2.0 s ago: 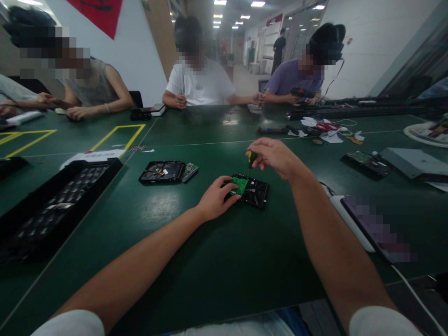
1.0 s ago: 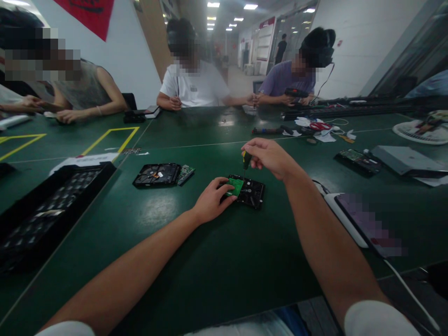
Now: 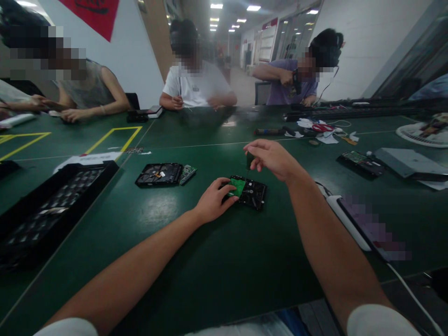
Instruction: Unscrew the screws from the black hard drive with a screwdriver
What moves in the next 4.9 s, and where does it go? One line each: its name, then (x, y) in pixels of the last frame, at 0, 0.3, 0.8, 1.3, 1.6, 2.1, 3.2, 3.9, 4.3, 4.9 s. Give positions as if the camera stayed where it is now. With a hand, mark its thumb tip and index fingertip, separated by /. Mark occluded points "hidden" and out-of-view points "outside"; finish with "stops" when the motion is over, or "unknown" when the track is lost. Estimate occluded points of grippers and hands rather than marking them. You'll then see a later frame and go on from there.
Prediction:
left hand: (236, 198)/(238, 188) (237, 198)/(238, 188) (236, 198)/(238, 188) (237, 198)/(237, 188) (237, 198)/(238, 188) (237, 198)/(237, 188) (237, 198)/(238, 188) (237, 198)/(238, 188) (228, 185)/(229, 179) (228, 187)/(230, 183)

